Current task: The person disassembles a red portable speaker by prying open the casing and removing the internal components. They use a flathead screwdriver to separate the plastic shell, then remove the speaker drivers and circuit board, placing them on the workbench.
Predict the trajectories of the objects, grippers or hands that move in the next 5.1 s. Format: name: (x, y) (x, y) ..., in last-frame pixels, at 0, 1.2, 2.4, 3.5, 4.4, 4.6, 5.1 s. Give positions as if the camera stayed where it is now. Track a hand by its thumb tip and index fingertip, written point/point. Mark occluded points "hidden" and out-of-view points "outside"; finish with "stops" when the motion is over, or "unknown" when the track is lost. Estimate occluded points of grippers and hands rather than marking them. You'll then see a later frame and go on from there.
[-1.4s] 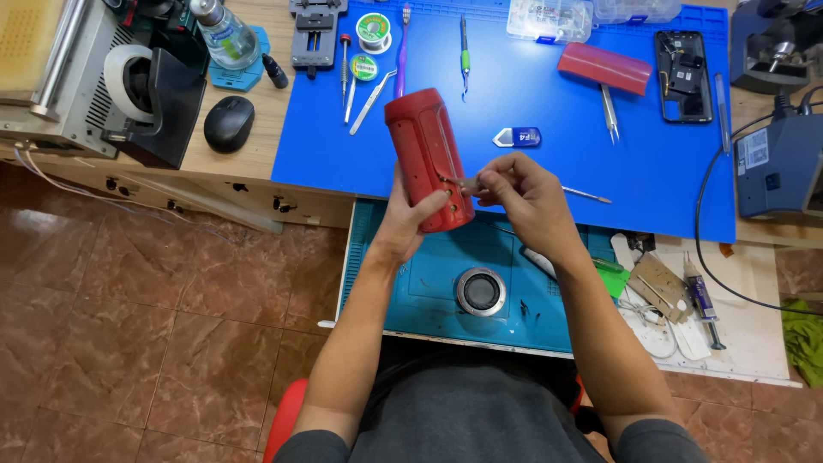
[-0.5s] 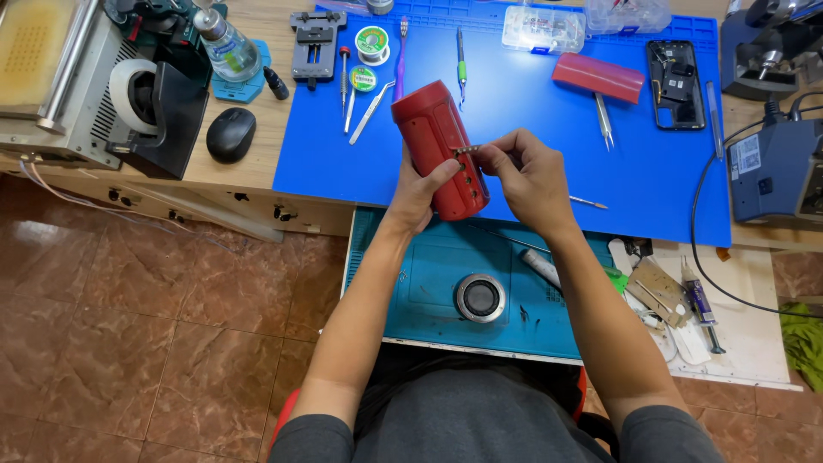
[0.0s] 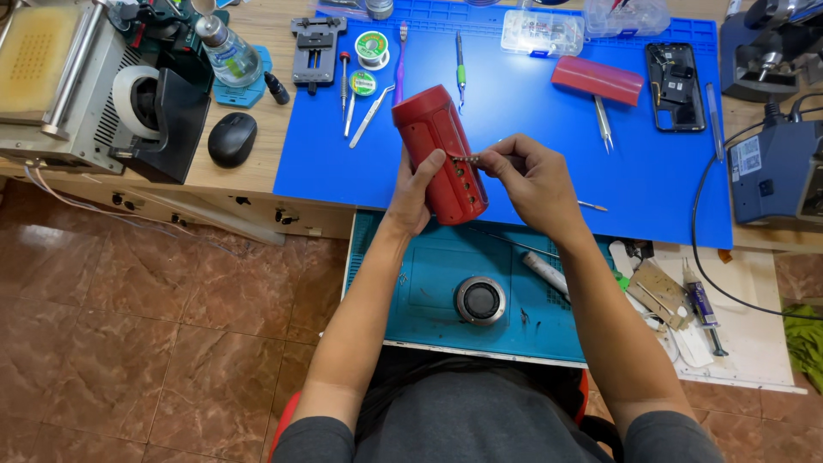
red portable speaker: (440, 154) (445, 177) (443, 185) (438, 192) (432, 201) (433, 200) (427, 177)
left hand: (448, 151)/(437, 123) (459, 155)/(441, 134) (461, 164)/(438, 138) (444, 162)/(406, 135) (425, 180)/(400, 158) (425, 169)/(405, 156) (380, 169)/(399, 155)
right hand: (476, 150)/(478, 156) (485, 151)/(479, 156) (469, 145)/(468, 154) (457, 159)/(455, 164) (453, 162)/(440, 167) (458, 168)/(440, 162) (489, 218)/(499, 194)

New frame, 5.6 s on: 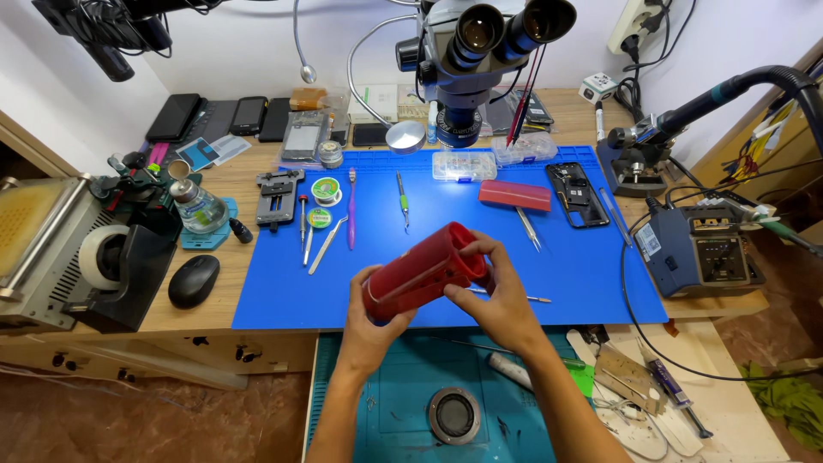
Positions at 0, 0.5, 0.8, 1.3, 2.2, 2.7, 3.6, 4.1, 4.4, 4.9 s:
red portable speaker: (422, 273) (416, 274) (422, 274) (429, 278) (420, 275) (428, 285) (420, 305) (410, 316) (405, 300) (392, 258)
long flat red cover strip: hidden hidden hidden hidden hidden hidden hidden (391, 301) (385, 297) (375, 258)
left hand: (422, 309)/(387, 264) (417, 301)/(375, 244) (430, 297)/(422, 271) (430, 301)/(419, 282) (437, 299)/(418, 230) (452, 309)/(428, 245) (440, 347)/(420, 282) (406, 332)/(414, 306) (408, 335)/(402, 287) (412, 264)/(371, 235)
right hand: (442, 289)/(461, 254) (438, 280)/(435, 271) (428, 294)/(443, 271) (440, 301)/(458, 277) (423, 290)/(421, 225) (435, 245)/(420, 246) (451, 313)/(442, 279) (437, 358)/(435, 311) (467, 270)/(461, 249) (461, 261)/(462, 260)

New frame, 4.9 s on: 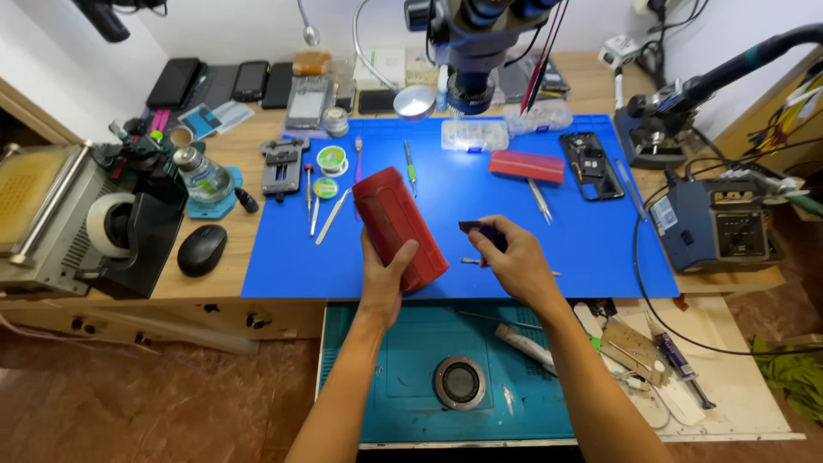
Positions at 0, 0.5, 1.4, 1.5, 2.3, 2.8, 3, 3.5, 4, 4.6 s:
red portable speaker: (400, 230) (403, 236) (399, 238) (400, 238) (392, 242) (392, 241) (389, 246) (388, 242) (395, 241) (397, 238)
blue-handled flat pry blade: (482, 231) (472, 282) (473, 269) (475, 266) (465, 278) (458, 276) (450, 275) (467, 271) (449, 283) (432, 266)
long flat red cover strip: (382, 230) (393, 240) (394, 243) (396, 243) (384, 248) (388, 248) (384, 253) (373, 250) (379, 236) (385, 232)
left hand: (421, 237)/(379, 207) (438, 248)/(375, 217) (440, 250)/(374, 219) (440, 250)/(375, 218) (432, 249)/(359, 231) (439, 249)/(358, 231) (436, 251)/(356, 234) (425, 248)/(361, 229) (391, 237)/(395, 226) (403, 223)/(393, 225)
right hand: (470, 234)/(471, 233) (455, 278)/(454, 276) (454, 272)/(454, 282) (455, 271)/(454, 282) (448, 274)/(448, 273) (447, 273)/(451, 272) (442, 271)/(446, 273) (451, 266)/(446, 262) (444, 281)/(430, 273) (445, 275)/(424, 266)

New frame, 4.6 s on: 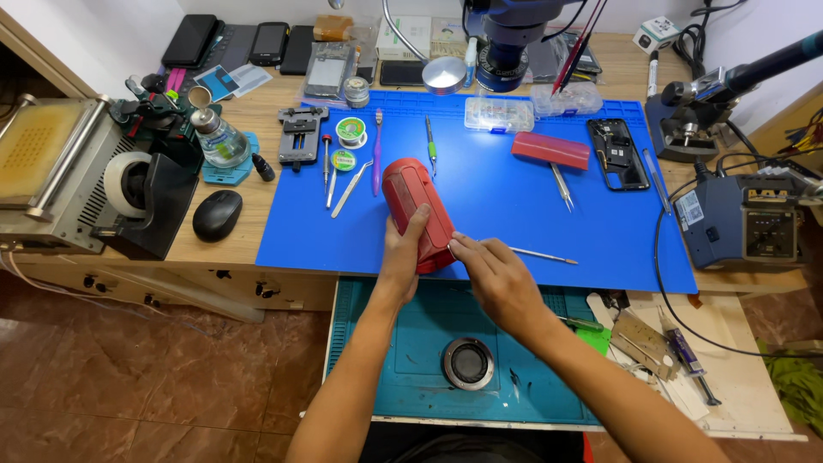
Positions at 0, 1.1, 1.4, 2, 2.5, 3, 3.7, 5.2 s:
red portable speaker: (419, 215) (430, 215) (427, 217) (429, 216) (428, 214) (431, 216) (425, 217) (404, 198)
blue-handled flat pry blade: (457, 246) hidden hidden hidden (487, 244) stops
long flat red cover strip: (408, 208) (424, 206) (420, 208) (422, 207) (422, 207) (426, 210) (416, 214) (433, 319)
left hand: (428, 200)/(414, 202) (445, 203)/(430, 201) (444, 202)/(431, 199) (445, 204)/(427, 200) (446, 207)/(427, 198) (451, 208)/(435, 198) (431, 201)/(424, 192) (394, 202)/(421, 188)
right hand: (467, 256)/(447, 245) (451, 257)/(453, 252) (456, 252)/(453, 248) (452, 248)/(451, 245) (454, 242)/(456, 240) (449, 269)/(458, 244) (451, 221)/(445, 222) (473, 360)/(468, 358)

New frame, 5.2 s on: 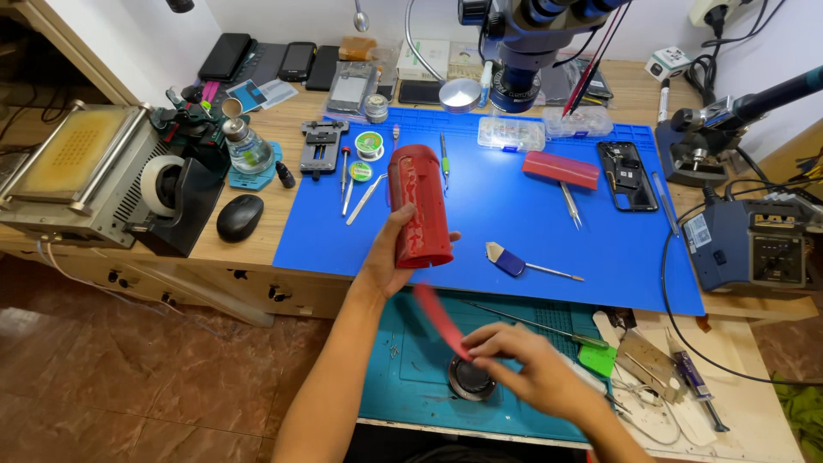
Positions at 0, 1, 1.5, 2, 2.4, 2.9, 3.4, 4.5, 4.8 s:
red portable speaker: (419, 206) (470, 222) (473, 225) (470, 225) (476, 229) (475, 225) (470, 222) (476, 227) (476, 227)
long flat red cover strip: (442, 322) (404, 396) stops
left hand: (410, 208)/(435, 198) (478, 238)/(461, 199) (479, 247)/(458, 203) (480, 245)/(456, 200) (491, 250)/(464, 197) (494, 240)/(469, 196) (479, 234)/(467, 207) (482, 230)/(476, 212) (480, 227)/(474, 212)
right hand: (479, 363)/(474, 361) (460, 255)/(477, 213) (469, 260)/(479, 212) (465, 258)/(482, 207) (474, 266)/(483, 213) (478, 229)/(479, 217) (470, 217)/(474, 218) (468, 217)/(479, 227) (469, 214)/(481, 226)

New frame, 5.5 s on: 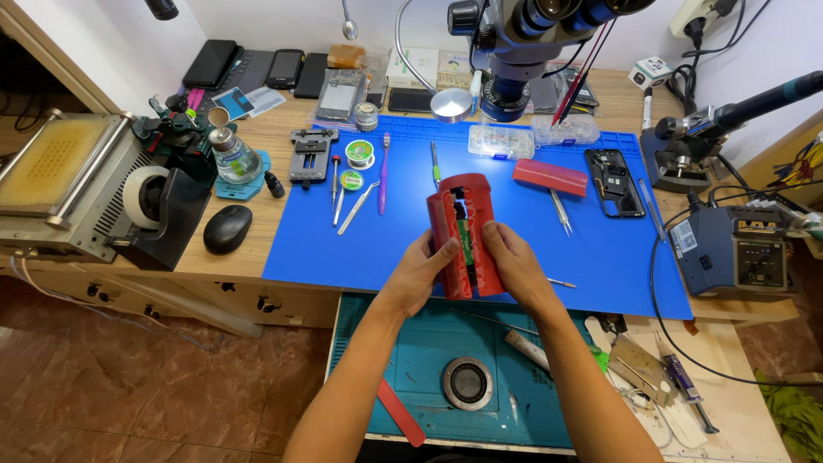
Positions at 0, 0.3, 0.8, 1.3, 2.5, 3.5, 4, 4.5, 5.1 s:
red portable speaker: (465, 237) (463, 232) (469, 245) (459, 244) (453, 240) stops
left hand: (469, 234)/(465, 220) (476, 256)/(452, 201) (458, 260)/(471, 221) (438, 263)/(442, 197) (466, 240)/(451, 216) (469, 235)/(448, 221) (479, 248)/(460, 229) (469, 242)/(454, 229) (449, 233)/(446, 229)
right hand: (479, 221)/(467, 237) (479, 213)/(469, 204) (550, 207)/(483, 216) (491, 252)/(483, 223) (465, 272)/(478, 219) (473, 263)/(479, 218) (451, 256)/(461, 217) (453, 251)/(467, 216) (475, 243)/(475, 217)

